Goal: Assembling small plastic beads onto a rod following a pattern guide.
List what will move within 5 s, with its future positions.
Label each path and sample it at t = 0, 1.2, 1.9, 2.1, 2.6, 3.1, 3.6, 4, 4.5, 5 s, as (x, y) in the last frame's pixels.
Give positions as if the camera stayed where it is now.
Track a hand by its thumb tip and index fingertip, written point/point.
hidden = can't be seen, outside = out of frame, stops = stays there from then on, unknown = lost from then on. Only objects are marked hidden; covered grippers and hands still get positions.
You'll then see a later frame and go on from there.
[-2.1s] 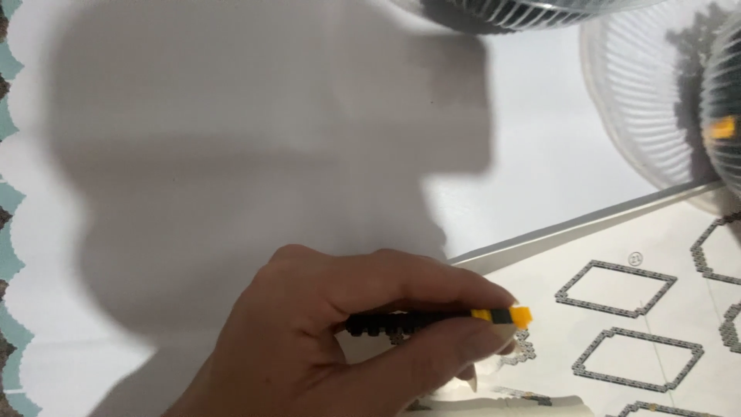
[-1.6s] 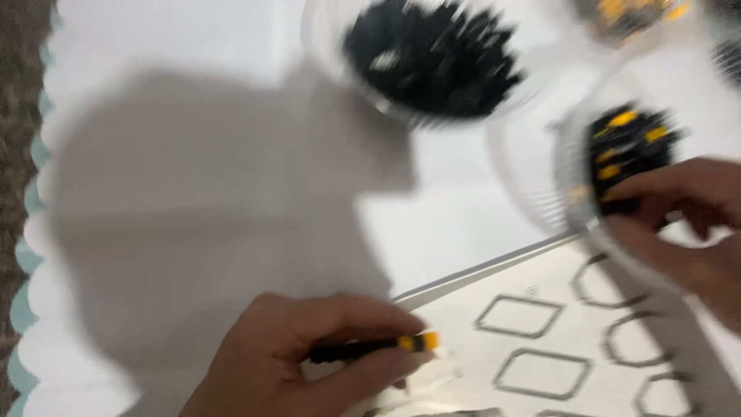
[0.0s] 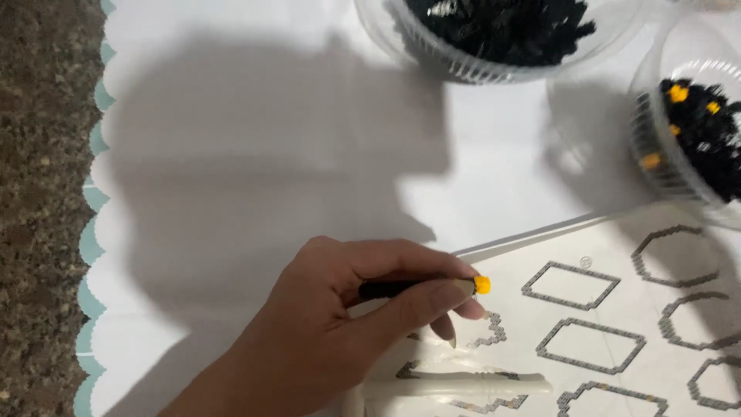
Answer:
black and yellow bead rod: (423, 287) (425, 301) (418, 301) (417, 303) (417, 304) (418, 305) (417, 308) (420, 310) (416, 316) (416, 319)
small black bead: hidden (500, 302) (518, 341) (517, 308) (496, 294) (496, 293) (496, 297) (506, 298) (508, 308) (513, 315)
left hand: (455, 291)/(470, 287) (455, 315)/(476, 292) (444, 296)/(477, 304) (444, 299)/(476, 310) (447, 303)/(479, 314) (444, 308)/(479, 300) (441, 297)/(471, 322) (446, 306)/(485, 315) (445, 308)/(465, 342) (443, 313)/(481, 326)
right hand: (731, 275)/(712, 279) (507, 312)/(496, 287) (518, 360)/(498, 336) (519, 331)/(511, 292) (502, 312)/(479, 272) (505, 307)/(484, 270) (505, 307)/(477, 279) (508, 308)/(488, 286) (509, 323)/(500, 312) (518, 328)/(507, 315)

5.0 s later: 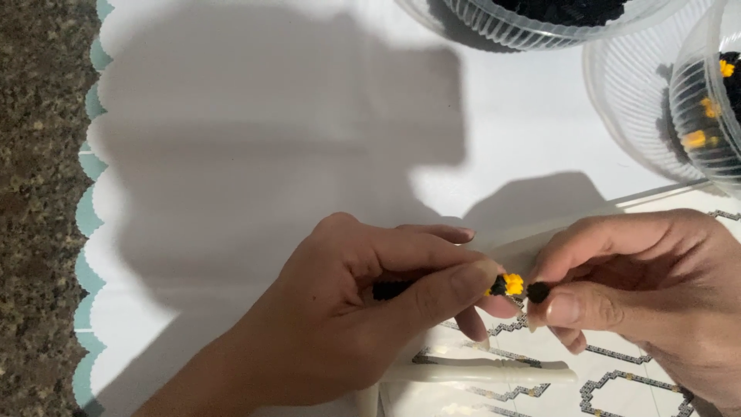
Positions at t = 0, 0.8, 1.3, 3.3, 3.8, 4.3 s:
black and yellow bead rod: (446, 287) (447, 288) (444, 283) (465, 237) (446, 220) (439, 222)
small black bead: (538, 292) (529, 285) (522, 274) (532, 234) (509, 216) (503, 216)
left hand: (480, 279)/(516, 296) (485, 285)/(516, 299) (479, 280)/(516, 276) (474, 251)/(476, 233) (461, 227)/(460, 216) (454, 221)/(455, 225)
right hand: (543, 305)/(530, 292) (542, 291)/(516, 280) (534, 285)/(517, 272) unknown

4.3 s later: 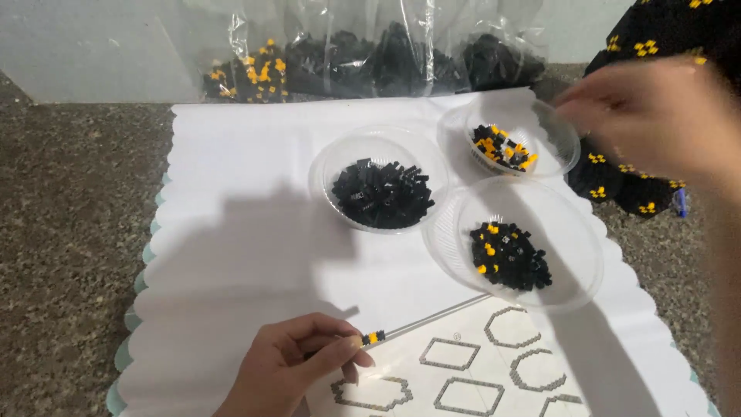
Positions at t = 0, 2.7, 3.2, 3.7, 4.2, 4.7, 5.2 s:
black and yellow bead rod: (344, 344) (366, 377) (365, 376) (356, 361) (359, 379) (340, 363) (342, 358)
small black bead: (381, 335) (404, 374) (403, 372) (389, 364) (399, 378) hidden hidden
small black block piece: hidden hidden (416, 381) (411, 364) (420, 380) (423, 370) (407, 367)
left hand: (352, 342)/(355, 345) (374, 396)/(372, 372) (373, 394)/(371, 375) (371, 379)/(368, 360) (381, 392)/(393, 371) (375, 379)/(379, 370) (375, 373)/(382, 361)
right hand: (562, 111)/(557, 112) (443, 399)/(435, 391) (404, 404)/(422, 366) (403, 390)/(409, 357) (416, 404)/(421, 361) (417, 396)/(420, 368) (414, 384)/(399, 359)

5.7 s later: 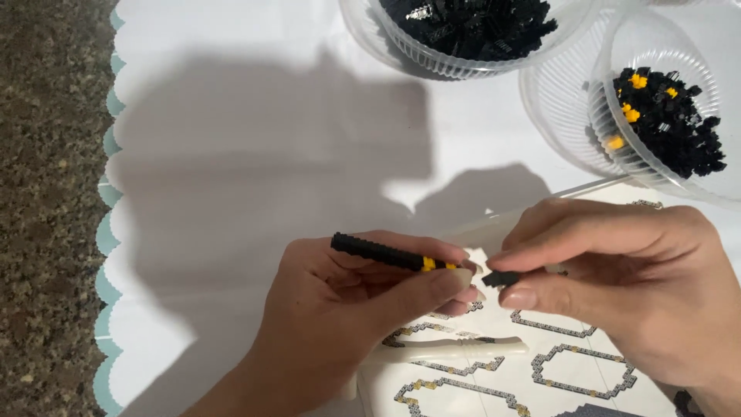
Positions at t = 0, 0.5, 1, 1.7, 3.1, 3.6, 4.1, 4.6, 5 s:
black and yellow bead rod: (399, 256) (366, 224) (366, 218) (363, 220) (355, 225) (344, 223) (356, 202) (365, 216) (370, 229)
small black bead: hidden hidden hidden hidden (415, 230) (403, 229) (412, 203) (424, 226) (430, 241)
small black block piece: (500, 279) outside outside hidden hidden hidden hidden hidden hidden
left hand: (452, 283)/(463, 263) (449, 239)/(443, 232) (445, 233)/(446, 230) (419, 234)/(425, 235) (416, 226)/(427, 228) (404, 230)/(416, 228) (387, 200)/(403, 194) (402, 229)/(407, 216) (411, 243)/(415, 236)
right hand: (507, 304)/(495, 265) (706, 243)/(719, 218) outside (680, 125)/(694, 119) outside outside outside (633, 189)/(616, 172) (475, 233)/(466, 189)

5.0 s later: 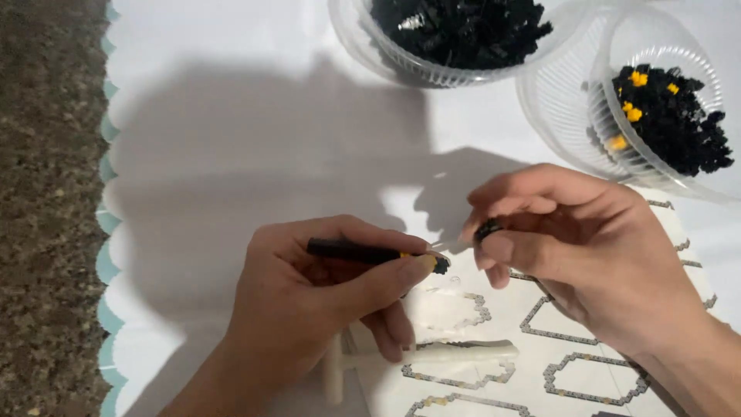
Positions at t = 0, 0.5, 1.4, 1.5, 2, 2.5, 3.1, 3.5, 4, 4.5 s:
small black block piece: (487, 231) (467, 266) (465, 271) (464, 271) (470, 269) (467, 272) (464, 274) (457, 270) (461, 274) (461, 275)
right hand: (487, 250)/(475, 204) (477, 277)/(457, 255) (475, 280)/(459, 264) (473, 279)/(461, 271) (481, 276)/(464, 266) (478, 277)/(461, 270) (475, 283)/(460, 266) (466, 275)/(449, 262) (474, 279)/(455, 271) (476, 280)/(456, 268)

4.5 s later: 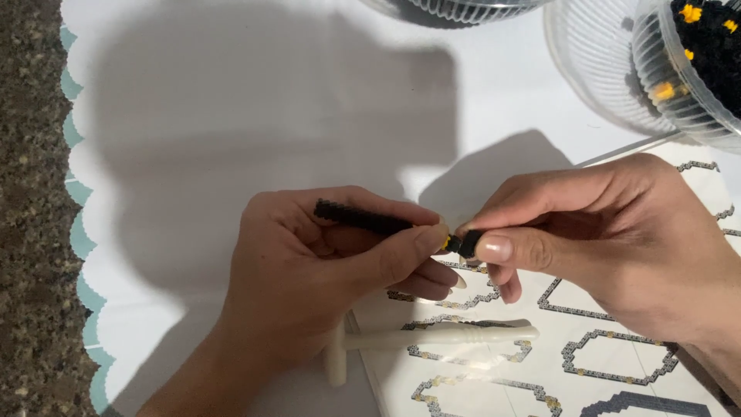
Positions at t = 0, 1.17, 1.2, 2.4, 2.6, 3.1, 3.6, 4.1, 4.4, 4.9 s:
small black block piece: (470, 243) (470, 243) (470, 243) (470, 242) (471, 241) (470, 241) (468, 240) (464, 236) (456, 233) (456, 230)
left hand: (432, 240)/(436, 229) (435, 242)/(435, 229) (436, 242)/(436, 229) (439, 243)/(438, 230) (434, 243)/(435, 231) (439, 245)/(439, 232) (437, 244)/(437, 232) (438, 235)/(435, 227) (441, 239)/(428, 226) (437, 238)/(422, 220)
right hand: (488, 248)/(465, 236) (487, 248)/(467, 240) (487, 247)/(467, 239) (486, 246)/(465, 238) (486, 247)/(465, 239) (487, 249)/(465, 237) (486, 252)/(468, 237) (475, 244)/(456, 237) (465, 237)/(455, 238) (466, 238)/(461, 241)

